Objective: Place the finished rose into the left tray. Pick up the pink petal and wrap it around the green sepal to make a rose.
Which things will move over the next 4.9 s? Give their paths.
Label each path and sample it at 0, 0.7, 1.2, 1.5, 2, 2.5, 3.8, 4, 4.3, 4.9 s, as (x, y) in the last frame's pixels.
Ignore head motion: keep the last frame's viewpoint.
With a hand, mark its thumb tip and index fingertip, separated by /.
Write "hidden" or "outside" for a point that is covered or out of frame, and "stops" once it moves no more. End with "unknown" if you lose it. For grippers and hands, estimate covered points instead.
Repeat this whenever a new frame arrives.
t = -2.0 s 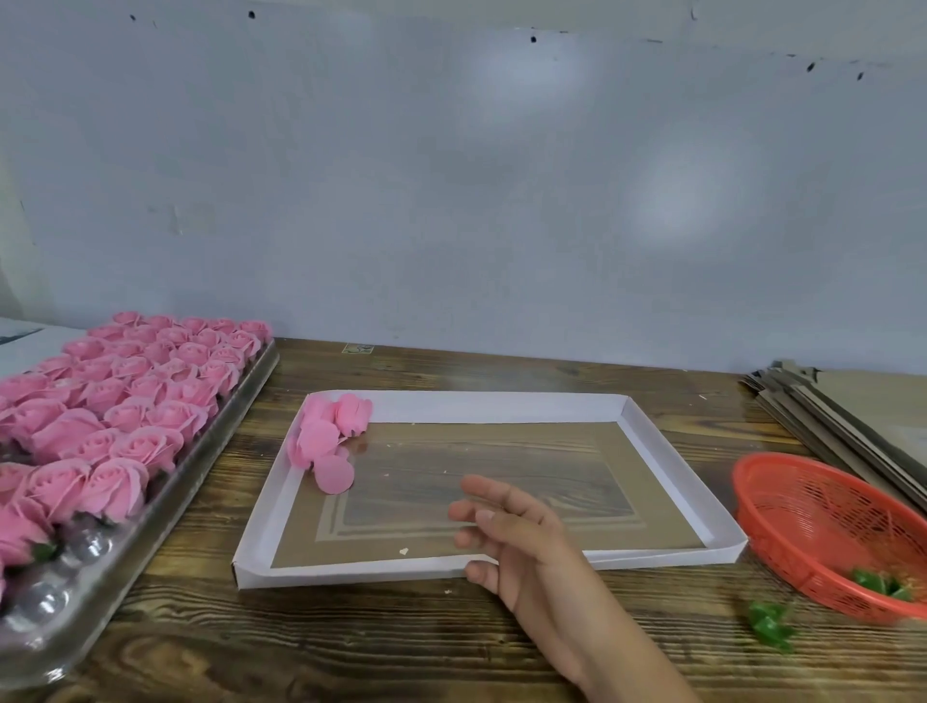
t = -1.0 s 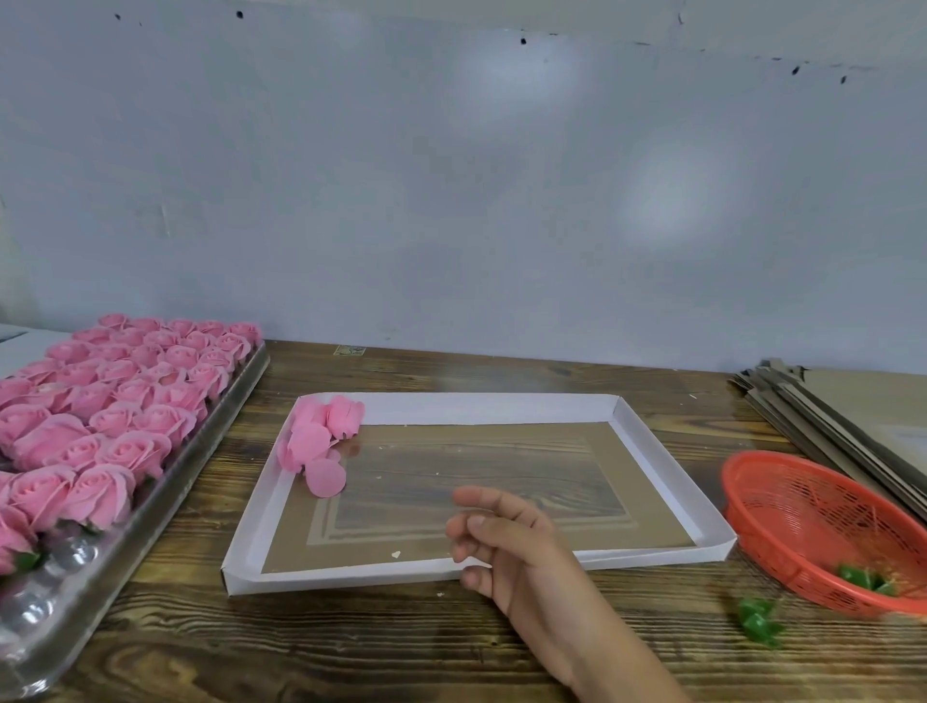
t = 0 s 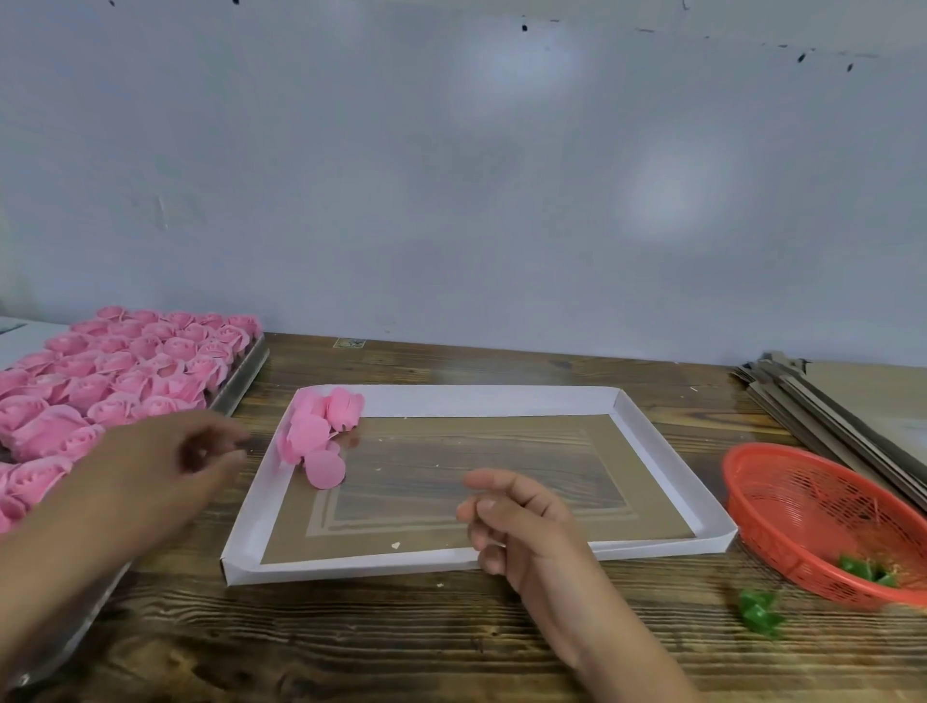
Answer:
pink rose head: (343, 409) (351, 404) (410, 380) (472, 450) (487, 463) (458, 477) (451, 524) (442, 522) (449, 524) (455, 510)
left hand: (243, 463)/(237, 447) (347, 409)/(337, 410) (418, 402)/(409, 373) (487, 482)/(467, 448) (477, 489)/(454, 434) (510, 493)/(508, 471) (472, 441)/(471, 460) (454, 436)/(454, 440) (465, 441)/(470, 452) (468, 449)/(472, 463)
right hand: (472, 510)/(456, 486) (472, 521)/(448, 492) (467, 499)/(468, 467) (470, 491)/(482, 450) (481, 489)/(482, 461) (457, 503)/(454, 472) (457, 501)/(430, 542) (432, 505)/(418, 516) (443, 507)/(430, 539) (456, 496)/(433, 524)

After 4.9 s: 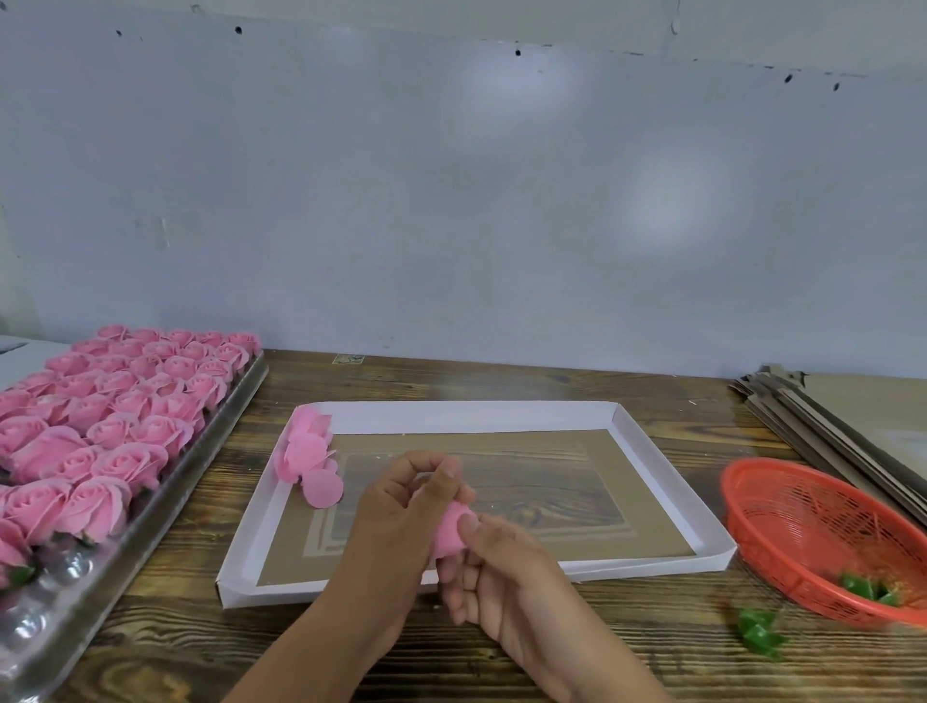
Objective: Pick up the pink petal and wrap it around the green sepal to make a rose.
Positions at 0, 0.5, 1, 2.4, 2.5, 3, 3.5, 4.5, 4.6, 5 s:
pink rose head: (452, 529) (458, 518) (425, 493) (433, 506) (436, 512) (441, 510) (439, 506) (429, 504) stops
green plastic sepal: (759, 632) (759, 632) (759, 632) (526, 506) (516, 506) (488, 507) (478, 509) (472, 500) (468, 496) (469, 490)
left hand: (462, 469)/(468, 483) (465, 539)/(467, 489) (427, 506)/(425, 466) (440, 517)/(437, 483) (444, 523)/(440, 487) (449, 525)/(444, 487) (447, 522)/(443, 487) (437, 517)/(430, 482) stops
right hand: (451, 517)/(429, 544) (487, 482)/(425, 541) (735, 603)/(754, 569) (522, 468)/(491, 485) (509, 473)/(481, 480) (504, 466)/(462, 501) (500, 466)/(471, 509) (483, 512)/(480, 481) stops

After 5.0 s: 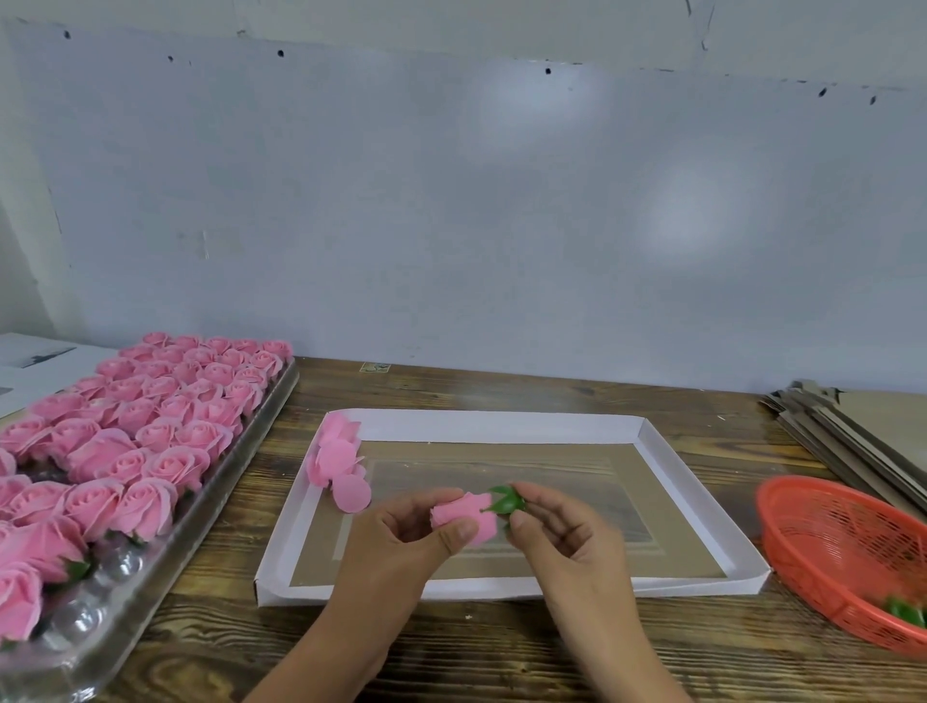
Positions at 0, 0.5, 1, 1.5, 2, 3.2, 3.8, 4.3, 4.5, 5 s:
pink rose head: (465, 517) (463, 515) (465, 519) (464, 526) (462, 538) (491, 516) (477, 560) (471, 562) (493, 534) (478, 556)
green plastic sepal: (505, 503) (497, 512) (498, 512) (496, 522) (489, 535) (497, 553) hidden hidden hidden hidden
left hand: (477, 534)/(468, 496) (473, 527)/(466, 492) (473, 532)/(468, 497) (473, 530)/(476, 505) (480, 538)/(486, 518) (483, 522)/(495, 506) (525, 591)/(523, 526) (528, 584)/(528, 544) (521, 573)/(496, 481) (527, 574)/(531, 532)
right hand: (511, 523)/(508, 490) (504, 527)/(499, 499) (499, 528)/(501, 503) (499, 541)/(498, 517) (490, 552)/(485, 521) (503, 545)/(477, 516) (460, 586)/(448, 524) (454, 601)/(451, 547) (460, 580)/(486, 530) (454, 584)/(471, 536)

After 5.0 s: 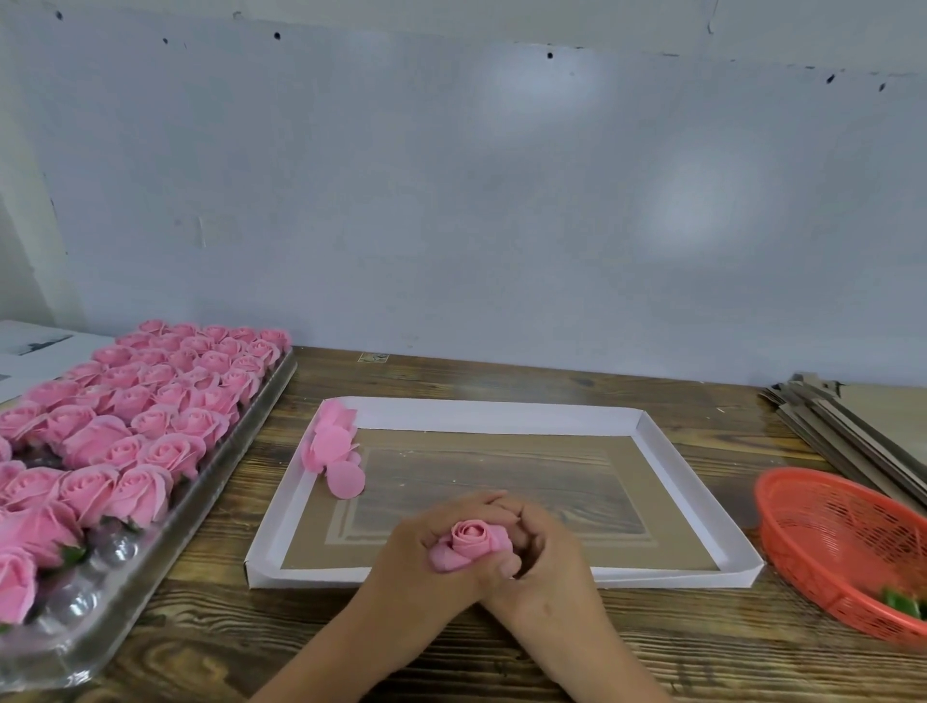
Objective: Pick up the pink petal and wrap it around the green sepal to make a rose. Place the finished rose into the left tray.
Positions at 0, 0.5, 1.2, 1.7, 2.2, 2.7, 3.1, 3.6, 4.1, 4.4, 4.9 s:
pink rose head: (472, 544) (454, 549) (466, 511) hidden hidden hidden hidden hidden hidden hidden hidden
pink rose head with loose petals: (332, 452) (332, 452) (332, 452) (332, 452) (332, 452) (332, 452) (332, 452) (332, 452) (332, 452) (332, 452) (356, 449)
left hand: (521, 561)/(525, 520) (512, 552)/(519, 543) (501, 563)/(464, 464) unknown
right hand: (449, 572)/(466, 524) (441, 580)/(460, 537) (441, 567)/(482, 476) unknown

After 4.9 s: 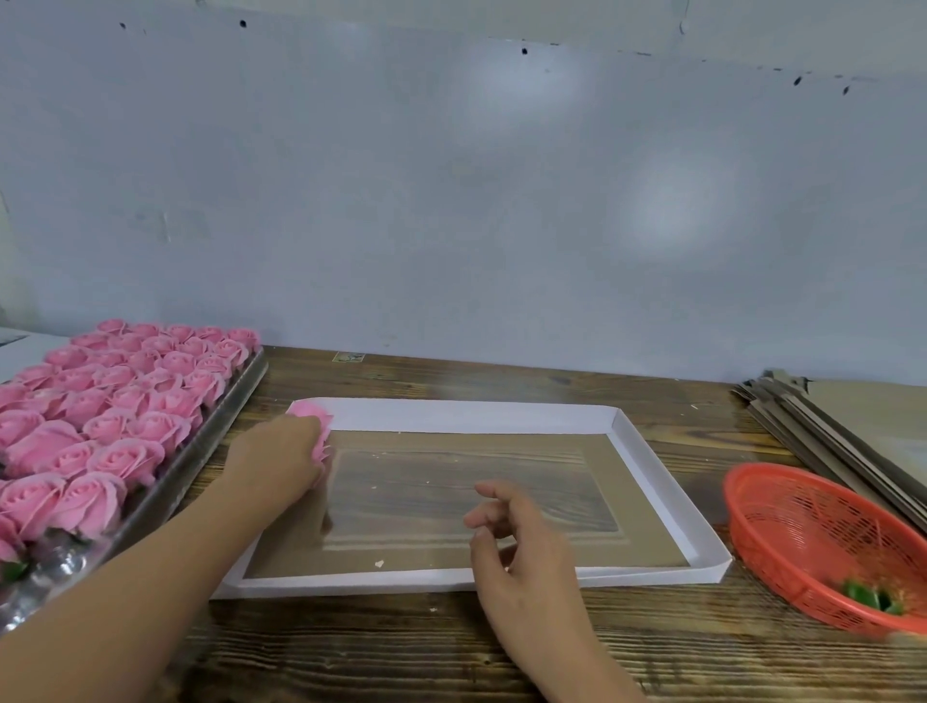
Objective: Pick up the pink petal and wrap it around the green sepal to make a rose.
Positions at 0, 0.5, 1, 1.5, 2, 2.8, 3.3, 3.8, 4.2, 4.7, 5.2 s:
pink rose head with loose petals: (319, 452) (403, 481) (448, 489) (458, 500) (448, 500) (439, 509) (447, 513) (448, 534) (440, 522) (435, 522) (452, 514)
left hand: (320, 446)/(315, 438) (396, 468)/(398, 455) (429, 471)/(442, 475) (447, 478)/(457, 480) (426, 464)/(434, 476) (502, 503)/(493, 480) (484, 458)/(485, 482) (465, 461)/(475, 479) (448, 454)/(454, 460) (438, 449)/(451, 464) (478, 474)/(487, 491)
right hand: (474, 529)/(464, 494) (451, 536)/(458, 499) (456, 520)/(472, 480) (470, 510)/(485, 507) (451, 527)/(441, 500) (440, 545)/(426, 500) (440, 537)/(434, 515) (452, 516)/(417, 511) (432, 544)/(429, 518) (431, 528)/(418, 510) (435, 527)/(450, 501)

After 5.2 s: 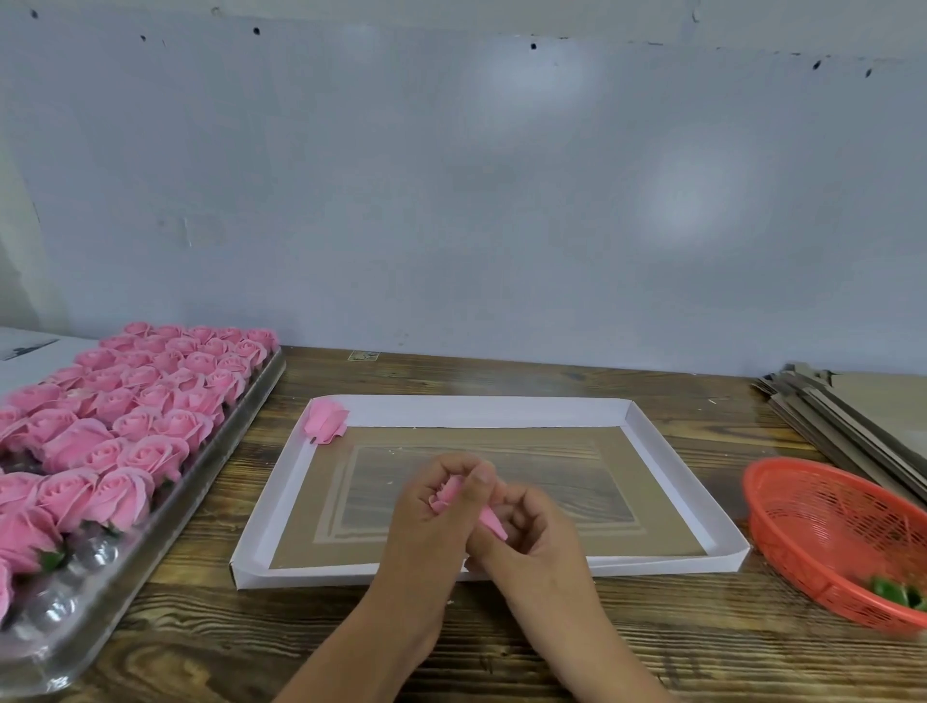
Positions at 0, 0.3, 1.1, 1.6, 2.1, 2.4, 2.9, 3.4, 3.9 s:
pink rose head with loose petals: (466, 506) (471, 510) (451, 515) (456, 516) (443, 521) stops
green plastic sepal: (886, 590) (886, 590) (886, 590) (886, 590) (886, 590) (886, 590) (856, 540) (829, 496) (817, 531)
left hand: (491, 467)/(500, 484) (493, 497)/(488, 475) (476, 538)/(469, 454) (468, 521)/(471, 492) (449, 523)/(444, 499) (453, 524)/(448, 502) (454, 524)/(447, 496) stops
right hand: (450, 520)/(465, 495) (468, 509)/(466, 494) (478, 503)/(459, 492) (481, 503)/(468, 492) (787, 480)/(769, 441) (850, 583)/(865, 577) (857, 577)/(851, 565) (809, 456)/(808, 491) (845, 539)/(821, 554)

